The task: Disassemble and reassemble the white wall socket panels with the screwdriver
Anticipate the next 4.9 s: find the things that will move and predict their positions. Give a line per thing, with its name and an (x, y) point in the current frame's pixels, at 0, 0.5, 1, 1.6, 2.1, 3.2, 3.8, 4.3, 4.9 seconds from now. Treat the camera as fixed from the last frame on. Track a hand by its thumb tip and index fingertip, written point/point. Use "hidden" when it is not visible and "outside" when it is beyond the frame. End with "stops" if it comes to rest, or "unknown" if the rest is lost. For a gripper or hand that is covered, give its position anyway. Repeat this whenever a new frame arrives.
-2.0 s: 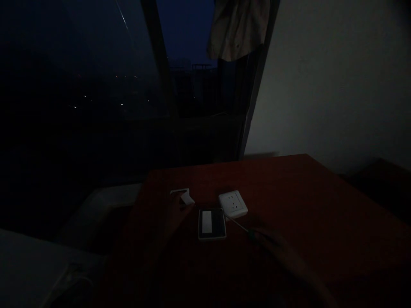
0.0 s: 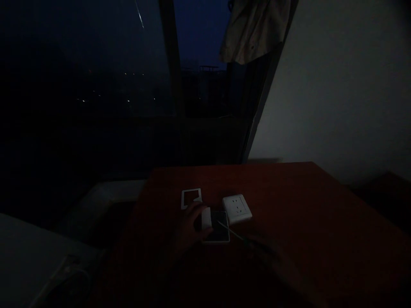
green-handled screwdriver: (248, 242) (248, 242) (253, 241) (254, 212) (243, 212) (243, 212) (237, 209) (232, 207) (233, 206)
white switch rocker: (206, 218) (188, 199) stops
left hand: (207, 227)/(207, 207) (192, 205)/(190, 192) (215, 238)/(216, 214) (220, 239)/(216, 213) stops
right hand: (251, 243)/(242, 240) (254, 245)/(245, 238) (258, 250)/(253, 237) (265, 210)/(268, 198) (247, 202)/(249, 195) (246, 201)/(248, 193) (237, 201)/(239, 194) (227, 201)/(231, 192) (227, 196)/(233, 192)

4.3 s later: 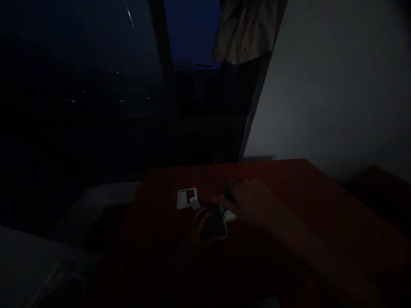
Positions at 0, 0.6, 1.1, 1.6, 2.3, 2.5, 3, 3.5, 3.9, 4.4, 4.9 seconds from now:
right hand: (220, 200)/(225, 191) (220, 195)/(227, 190) (225, 197)/(229, 191) (228, 209)/(219, 197) (228, 200)/(226, 194) (236, 214)/(221, 197) (230, 200)/(224, 187) (223, 200)/(221, 188) (224, 197)/(224, 189) (225, 205)/(224, 194) (223, 194)/(225, 188)

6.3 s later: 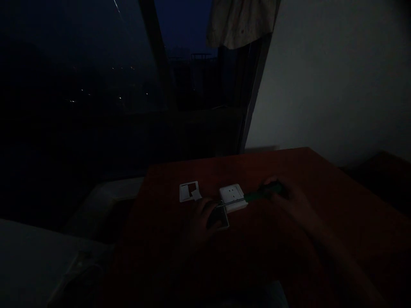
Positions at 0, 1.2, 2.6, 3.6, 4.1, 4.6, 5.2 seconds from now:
green-handled screwdriver: (251, 197) (262, 225) (241, 206) (221, 203) (219, 203) (217, 203) (206, 205)
left hand: (217, 221)/(219, 206) (218, 209)/(222, 210) (200, 227)/(196, 205) (215, 229)/(207, 205) (215, 227)/(208, 205) unknown
right hand: (266, 191)/(264, 186) (277, 222)/(276, 221) (255, 202)/(254, 199) (225, 199)/(222, 194) unknown

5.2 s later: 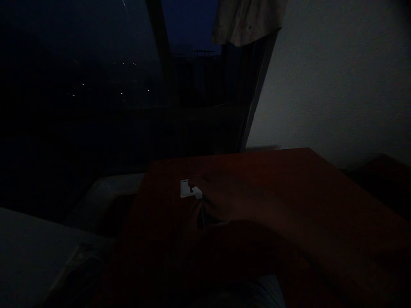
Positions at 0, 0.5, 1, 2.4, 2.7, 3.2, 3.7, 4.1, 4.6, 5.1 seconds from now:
green-handled screwdriver: (207, 199) (207, 190) (208, 187) (207, 188) (210, 186) (209, 190) stops
left hand: (208, 215)/(206, 206) (213, 223)/(206, 201) (213, 222)/(206, 200) (213, 223)/(207, 200) (213, 222)/(206, 200) (213, 223)/(205, 200) (214, 223)/(207, 200) (212, 223)/(206, 200) (204, 213)/(204, 200) (205, 212)/(206, 213)
right hand: (202, 203)/(190, 185) (207, 198)/(192, 187) (210, 196)/(196, 181) (201, 180)/(204, 173) (207, 186)/(202, 172) (202, 184)/(208, 180) (205, 185)/(201, 175) (203, 186)/(204, 176) stops

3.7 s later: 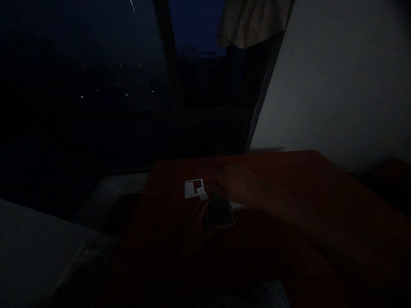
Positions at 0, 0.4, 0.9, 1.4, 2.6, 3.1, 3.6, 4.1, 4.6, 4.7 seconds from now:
green-handled screwdriver: (216, 193) (215, 193) (216, 193) (216, 192) (248, 201) (250, 202) (258, 205) (251, 216) stops
left hand: (219, 225)/(212, 201) (217, 224)/(211, 201) (208, 215)/(208, 201) (210, 214)/(210, 215) (211, 211)/(212, 215) (202, 209)/(207, 209) (166, 217)/(170, 213) (195, 220)/(196, 210) (222, 230)/(223, 210) (222, 231)/(223, 209)
right hand: (211, 186)/(207, 176) (209, 188)/(210, 178) (213, 188)/(214, 180) (212, 189)/(211, 179) (258, 199)/(249, 191) (262, 201)/(254, 192) (275, 203)/(274, 203) (264, 213)/(255, 216) (256, 222)/(251, 217) (256, 222)/(251, 217)

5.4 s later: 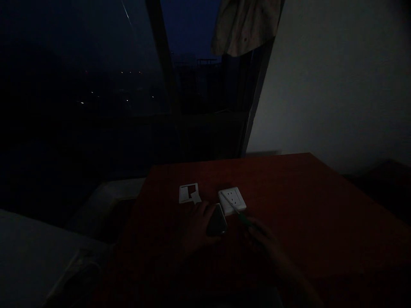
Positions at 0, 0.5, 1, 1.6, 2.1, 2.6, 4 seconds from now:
green-handled screwdriver: (243, 219) (233, 219) (229, 219) (229, 217) (235, 226) (236, 227) (235, 221)
dark square switch plate: (215, 220) (190, 226) (192, 226) (196, 224) (196, 224) (196, 224) (208, 222)
white switch back box: (215, 222) (212, 220) (213, 219) (213, 216) (181, 197) (156, 182) (155, 182)
left hand: (218, 241)/(217, 207) (188, 238)/(188, 210) (191, 240)/(192, 212) (210, 236)/(204, 198) unknown
right hand: (251, 228)/(245, 222) (230, 223)/(228, 217) (229, 226)/(224, 220) (228, 223)/(222, 215) (235, 233)/(230, 225) (235, 233)/(230, 227) (233, 226)/(229, 219)

